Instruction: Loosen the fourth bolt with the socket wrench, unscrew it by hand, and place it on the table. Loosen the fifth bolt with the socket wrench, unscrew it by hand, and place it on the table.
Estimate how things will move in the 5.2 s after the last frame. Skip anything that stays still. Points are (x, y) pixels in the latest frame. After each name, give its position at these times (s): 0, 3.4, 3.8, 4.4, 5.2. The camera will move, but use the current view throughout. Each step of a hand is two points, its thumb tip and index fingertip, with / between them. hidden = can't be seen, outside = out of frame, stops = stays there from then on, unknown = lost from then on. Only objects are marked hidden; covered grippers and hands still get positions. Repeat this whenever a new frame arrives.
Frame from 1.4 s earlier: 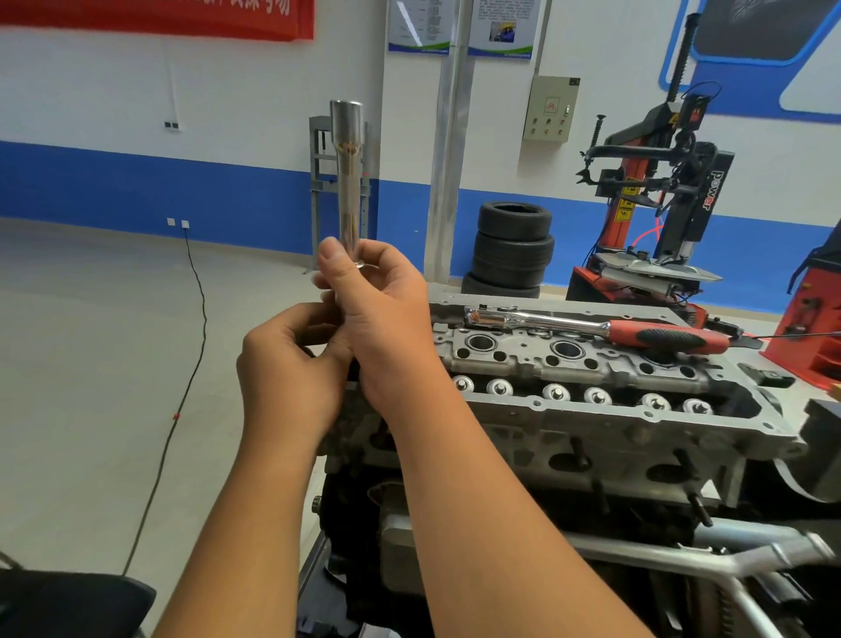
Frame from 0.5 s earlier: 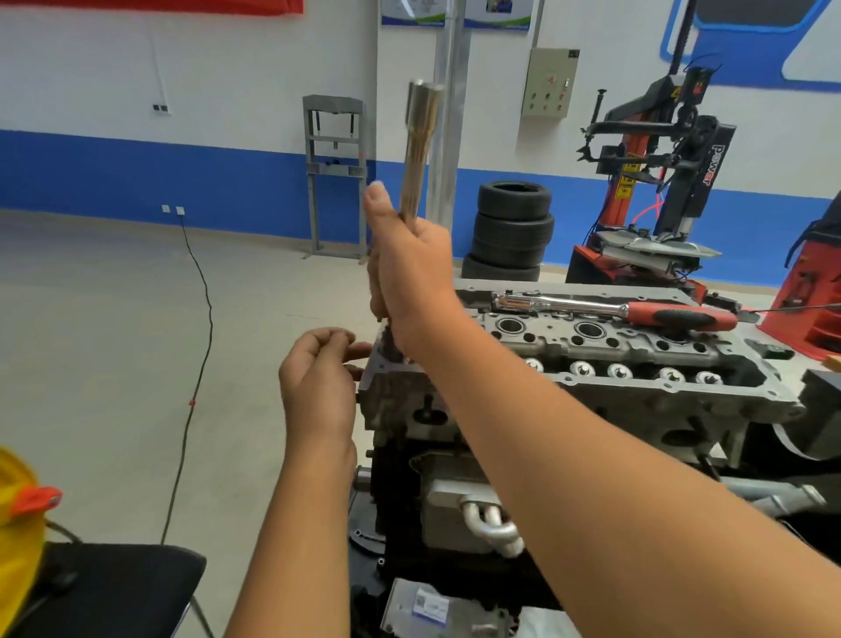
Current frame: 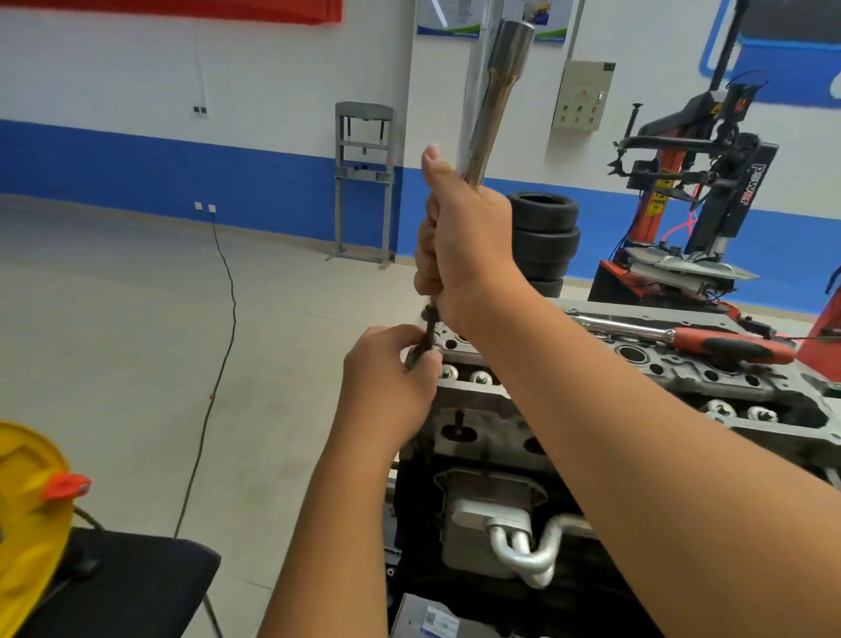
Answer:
long steel socket extension with bit: (476, 160) hidden outside (472, 212) (683, 234)
ratchet wrench with red handle: (668, 338) (668, 338) (668, 338) (668, 338) outside

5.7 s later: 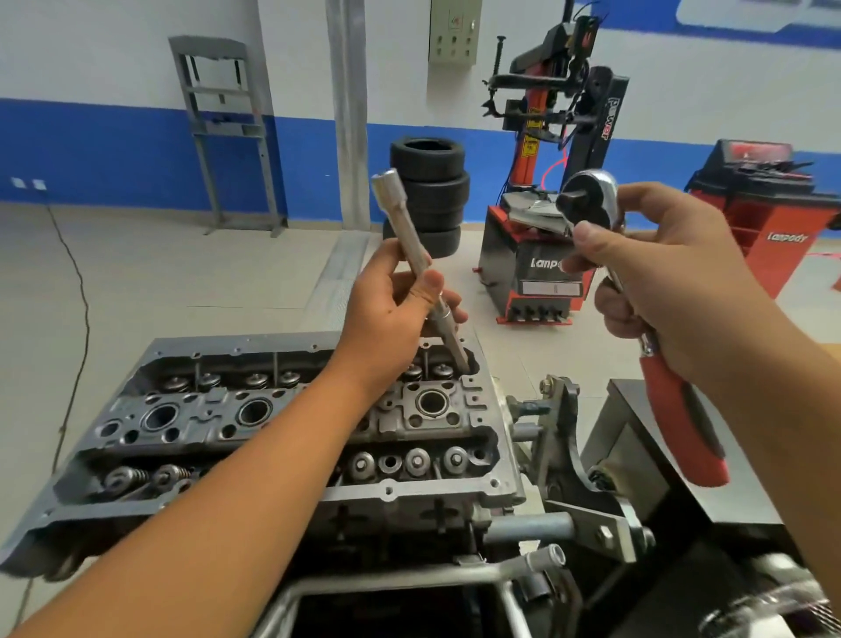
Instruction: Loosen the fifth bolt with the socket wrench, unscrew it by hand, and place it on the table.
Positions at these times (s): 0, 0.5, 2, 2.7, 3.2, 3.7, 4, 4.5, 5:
long steel socket extension with bit: (422, 267) (438, 280) (475, 287) (480, 291) (493, 271) (496, 280) (500, 285) (494, 282) (494, 292)
ratchet wrench with red handle: (647, 335) (616, 315) (686, 220) (639, 211) (692, 219) (709, 193) (676, 272) (653, 296) (682, 223)
left hand: (437, 267)/(432, 267) (456, 282)/(447, 278) (474, 306)/(494, 317) (478, 308)/(494, 320) (539, 229)/(526, 233) (549, 253)/(531, 261) (532, 256)/(534, 260) (519, 241)/(527, 254) (532, 258)/(522, 267)
right hand: (578, 222)/(585, 205) (512, 218)/(521, 195) (538, 170)/(500, 137) (554, 161)/(509, 146) (577, 187)/(532, 154) (598, 172)/(542, 147) (606, 198)/(562, 160) (574, 187)/(543, 159) (577, 201)/(543, 184)

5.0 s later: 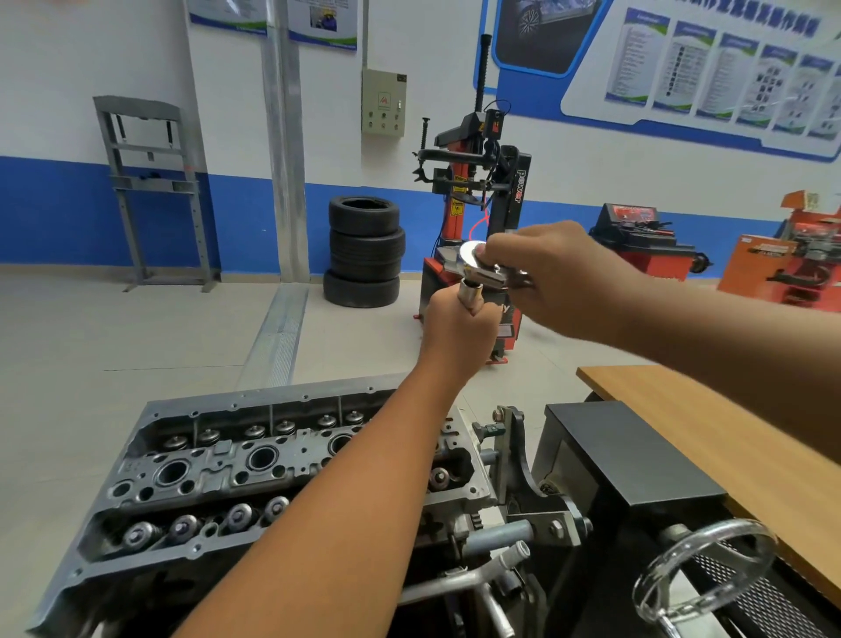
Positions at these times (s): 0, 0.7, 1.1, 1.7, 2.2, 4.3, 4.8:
ratchet wrench with red handle: (578, 287) (558, 261) (585, 309) (558, 279) (556, 276) (358, 260) (310, 414)
left hand: (482, 316)/(477, 323) (479, 320)/(475, 334) (490, 301)/(499, 308) (484, 278)/(490, 296) (490, 280)/(497, 289) unknown
right hand: (511, 280)/(489, 269) (486, 283)/(464, 269) (442, 248)/(495, 280) (557, 242)/(599, 299) (581, 240)/(603, 282) (276, 248)/(188, 210) (258, 403)/(254, 400)

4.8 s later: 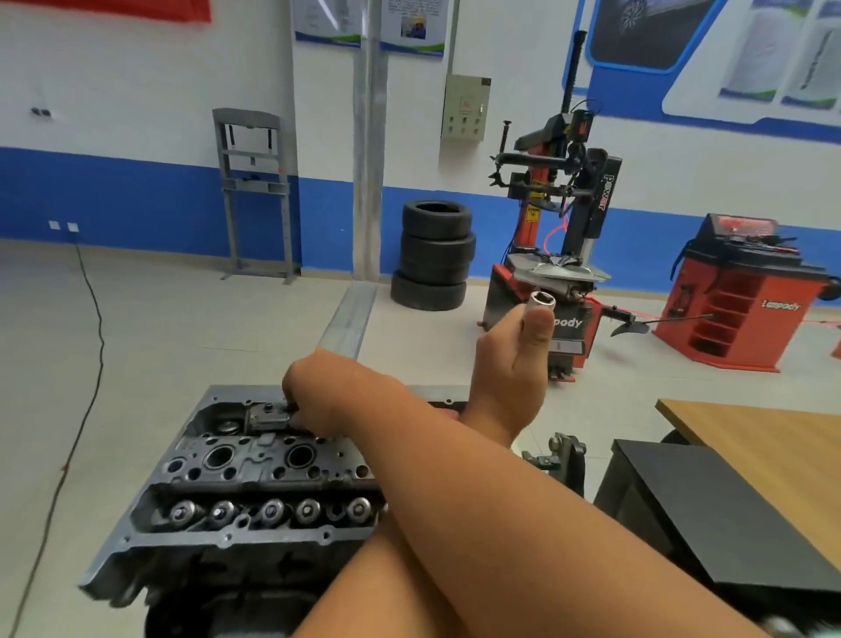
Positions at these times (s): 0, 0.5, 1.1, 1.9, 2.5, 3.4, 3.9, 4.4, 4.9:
ratchet wrench with red handle: (352, 418) (374, 428) stops
right hand: (304, 401)/(302, 397) (548, 340)/(539, 346) (475, 373)/(496, 384) (463, 393)/(485, 395) (474, 384)/(486, 387) stops

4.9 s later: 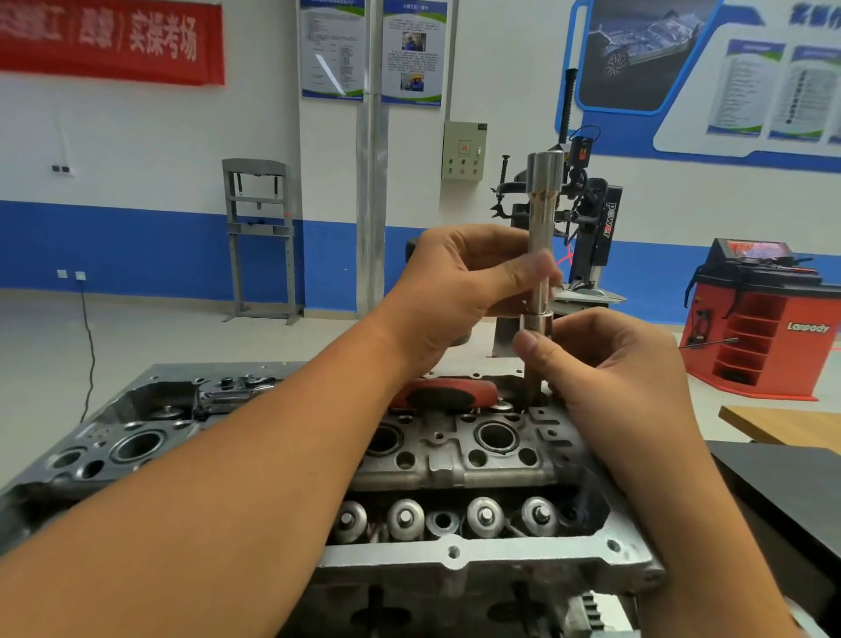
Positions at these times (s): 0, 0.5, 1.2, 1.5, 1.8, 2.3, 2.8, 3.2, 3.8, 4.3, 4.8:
left hand: (537, 274)/(544, 260) (532, 273)/(547, 258) (545, 280)/(545, 264) (548, 289)/(536, 261) (546, 295)/(552, 268) (548, 288)/(544, 259) (533, 270)/(556, 261) (536, 270)/(554, 262) (553, 285)/(533, 267) (533, 270)/(548, 267) (531, 275)/(554, 264)
right hand: (518, 333)/(536, 341) (516, 335)/(535, 340) (520, 333)/(539, 342) (518, 333)/(537, 339) (520, 333)/(533, 339) (517, 337)/(534, 340) (518, 338)/(524, 335) (517, 337)/(519, 343) (511, 351)/(524, 344) (511, 350)/(522, 338) (521, 333)/(526, 329)

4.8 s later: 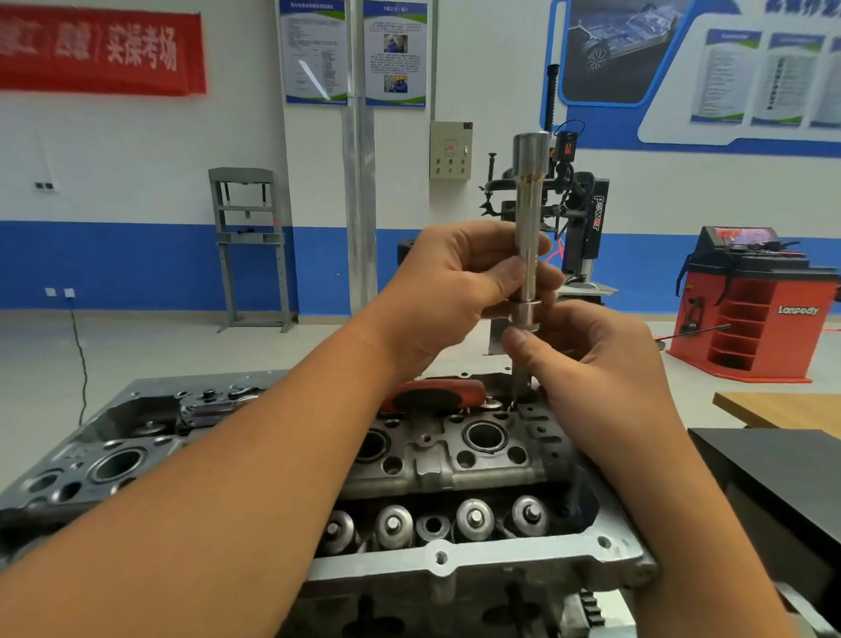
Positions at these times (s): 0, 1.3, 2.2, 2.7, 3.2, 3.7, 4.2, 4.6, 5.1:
left hand: (513, 271)/(535, 258) (521, 281)/(527, 262) (526, 281)/(527, 258) (533, 267)/(550, 267) (525, 268)/(543, 255) (524, 270)/(539, 267) (528, 273)/(531, 271) (512, 274)/(533, 269) (536, 279)/(527, 271)
right hand: (506, 330)/(511, 325) (508, 322)/(525, 334) (510, 324)/(523, 329) (509, 327)/(523, 330) (514, 321)/(526, 328) (512, 320)/(518, 318) (519, 317)/(528, 322) (514, 323)/(519, 318) (505, 329)/(510, 321)

